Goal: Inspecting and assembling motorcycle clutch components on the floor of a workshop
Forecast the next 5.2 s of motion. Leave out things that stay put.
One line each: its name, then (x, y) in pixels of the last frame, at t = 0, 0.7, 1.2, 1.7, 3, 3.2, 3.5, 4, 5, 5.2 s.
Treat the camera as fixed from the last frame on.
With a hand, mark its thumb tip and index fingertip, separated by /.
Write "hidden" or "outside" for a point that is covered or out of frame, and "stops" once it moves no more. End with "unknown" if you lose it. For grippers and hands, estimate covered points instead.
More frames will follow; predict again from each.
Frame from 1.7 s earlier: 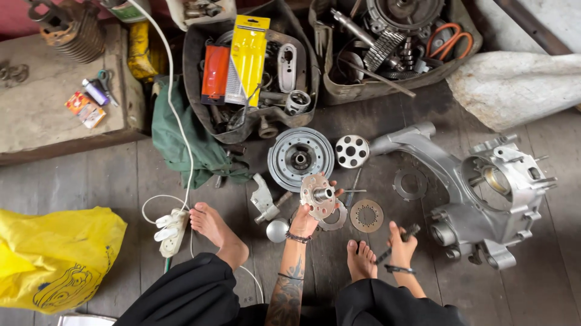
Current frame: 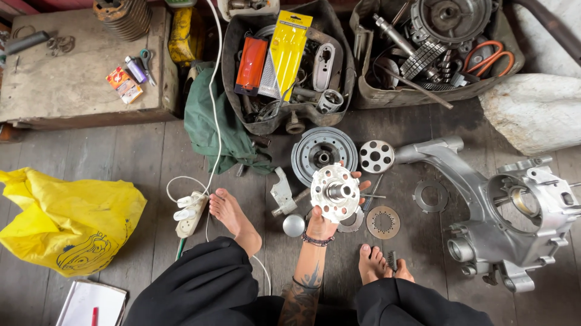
perforated metal clutch hub plate: (335, 192) (338, 193) (337, 201) (340, 226) (306, 262) (323, 260) (329, 250) (334, 248) (338, 250) (333, 255)
dark-handled wire brush: hidden (391, 260) (400, 231) (397, 194) (349, 207) (382, 209) (404, 200) (405, 209) (401, 213) (417, 192)
left hand: (310, 206)/(343, 160) (321, 200)/(357, 156) (314, 213)/(355, 162) (345, 233)/(360, 189) (288, 300)/(324, 213) (303, 300)/(342, 213) (304, 281)/(355, 213) (310, 272)/(361, 213) (316, 289)/(362, 215) (310, 299)/(364, 224)

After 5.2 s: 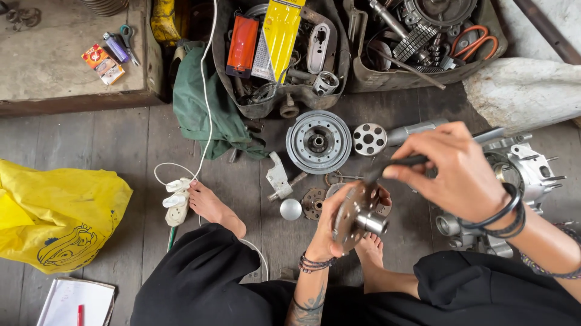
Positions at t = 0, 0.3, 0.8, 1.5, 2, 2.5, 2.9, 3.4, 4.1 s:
perforated metal clutch hub plate: (353, 216) (356, 214) (352, 216) (351, 219) (352, 222) (356, 227) (355, 213) (355, 230) (358, 215)
dark-handled wire brush: (428, 156) (428, 169) (419, 179) (415, 190) (417, 189) (413, 201) (412, 183) (441, 159) (408, 185)
left hand: (337, 256)/(379, 188) (329, 247)/(369, 173) (328, 267)/(353, 173) (326, 271)/(357, 176) (333, 279)/(359, 184) (347, 285)/(361, 184) (351, 275)/(353, 179) (325, 288)/(358, 182) (354, 270)/(361, 178)
right hand: (384, 181)/(393, 167) (396, 179)/(395, 166) (384, 190)/(393, 183) (381, 203)/(391, 195) (384, 200)/(389, 192) (381, 205)/(387, 198) (378, 193)/(388, 190) (408, 166)/(407, 166) (377, 193)/(379, 189)

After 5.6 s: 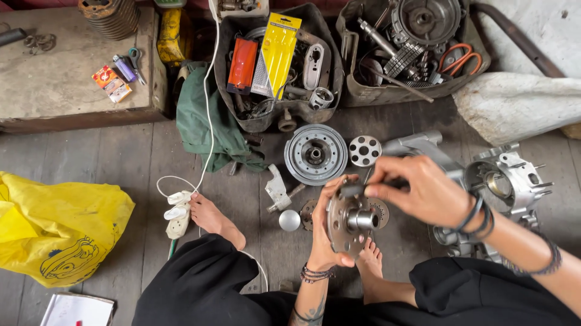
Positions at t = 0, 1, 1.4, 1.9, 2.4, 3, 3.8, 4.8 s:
left hand: (349, 261)/(348, 184) (345, 261)/(349, 186) (332, 262)/(353, 192) (337, 252)/(361, 190) (343, 249)/(360, 186) (341, 249)/(358, 187) (343, 258)/(354, 185) (342, 261)/(349, 190)
right hand: (366, 189)/(376, 190) (365, 192)/(373, 193) (368, 200)/(372, 194) (367, 201)/(373, 196) (369, 200)/(377, 194) (365, 206)/(372, 197) (364, 199)/(374, 192) (366, 190)/(375, 191)

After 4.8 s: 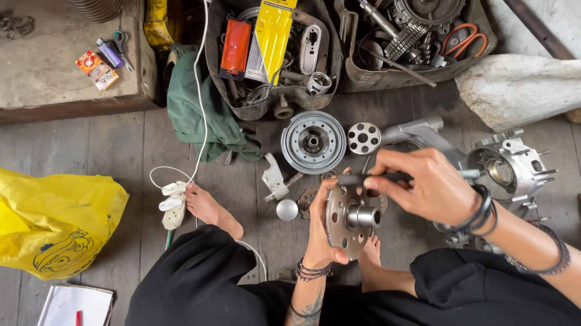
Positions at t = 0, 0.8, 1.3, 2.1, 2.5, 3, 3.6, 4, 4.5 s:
perforated metal clutch hub plate: (350, 216) (341, 211) (339, 212) (341, 209) (338, 208) (347, 217) (350, 216) (352, 217) (354, 215)
dark-handled wire brush: (404, 177) (399, 184) (392, 182) (396, 173) (392, 184) (405, 166) (405, 165) (391, 177) (385, 177)
left hand: (344, 257)/(350, 182) (328, 257)/(337, 172) (330, 258)/(341, 178) (331, 257)/(340, 183) (324, 258)/(342, 179) (336, 262)/(356, 179) (353, 250)/(358, 179) (348, 242)/(360, 180) (355, 232)/(363, 182)
right hand: (368, 182)/(378, 183) (367, 189)/(373, 188) (360, 182)/(367, 183) (364, 177)/(370, 180) (366, 184)/(374, 188) (375, 196)/(379, 182) (376, 194)/(380, 179) (367, 204)/(368, 189) (363, 201)/(363, 188)

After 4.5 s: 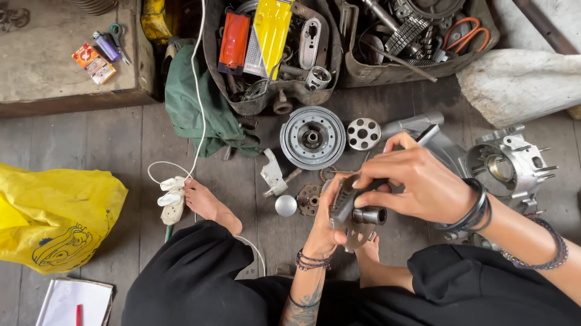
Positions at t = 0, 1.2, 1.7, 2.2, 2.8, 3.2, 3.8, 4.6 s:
perforated metal clutch hub plate: (352, 213) (338, 205) (336, 198) (336, 210) (333, 226) (334, 221) (329, 204) (330, 193)
dark-handled wire brush: (383, 175) (392, 167) (395, 163) (401, 149) (408, 150) (412, 152) (412, 157) (383, 175)
left hand: (352, 230)/(361, 179) (319, 255)/(337, 174) (308, 235)/(339, 163) (294, 243)/(345, 167) (280, 259)/(348, 182) (283, 250)/(351, 179) (290, 207)/(328, 167) (299, 178)/(334, 166)
right hand: (361, 199)/(362, 186) (364, 178)/(371, 178) (365, 175)/(370, 173) (384, 151)/(382, 144) (392, 151)/(389, 143) (393, 155)/(390, 146) (393, 161)/(388, 151) (372, 175)/(369, 166)

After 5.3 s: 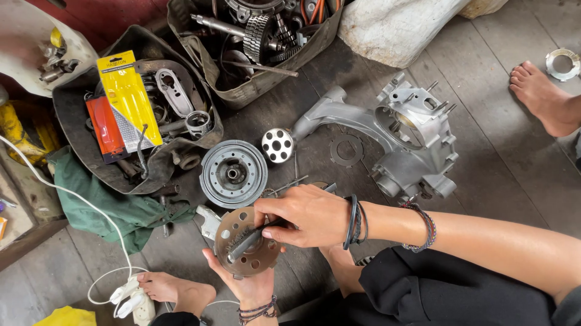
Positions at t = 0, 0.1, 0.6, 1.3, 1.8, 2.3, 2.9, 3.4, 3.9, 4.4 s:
perforated metal clutch hub plate: (247, 242) (246, 242) (246, 247) (258, 236) (258, 203) (261, 209) (254, 214) (272, 203) (262, 211) (244, 224)
dark-handled wire brush: (275, 224) (276, 220) (284, 217) (298, 204) (284, 166) (289, 185) (284, 189) (297, 172) (286, 180) (262, 194)
left hand: (204, 250)/(244, 220) (203, 253)/(244, 220) (201, 263)/(237, 222) (217, 252)/(248, 217) (224, 208)/(253, 183) (228, 212)/(261, 190) (221, 217)/(252, 196) (242, 210)/(263, 189) (228, 223)/(251, 196) (207, 239)/(233, 202)
right hand: (267, 232)/(262, 224) (267, 228)/(263, 220) (271, 218)/(275, 215) (289, 213)/(280, 197) (275, 169)/(261, 155) (286, 188)/(268, 176) (281, 192)/(265, 177) (298, 179)/(279, 165) (286, 186)/(265, 177) (285, 195)/(245, 188)

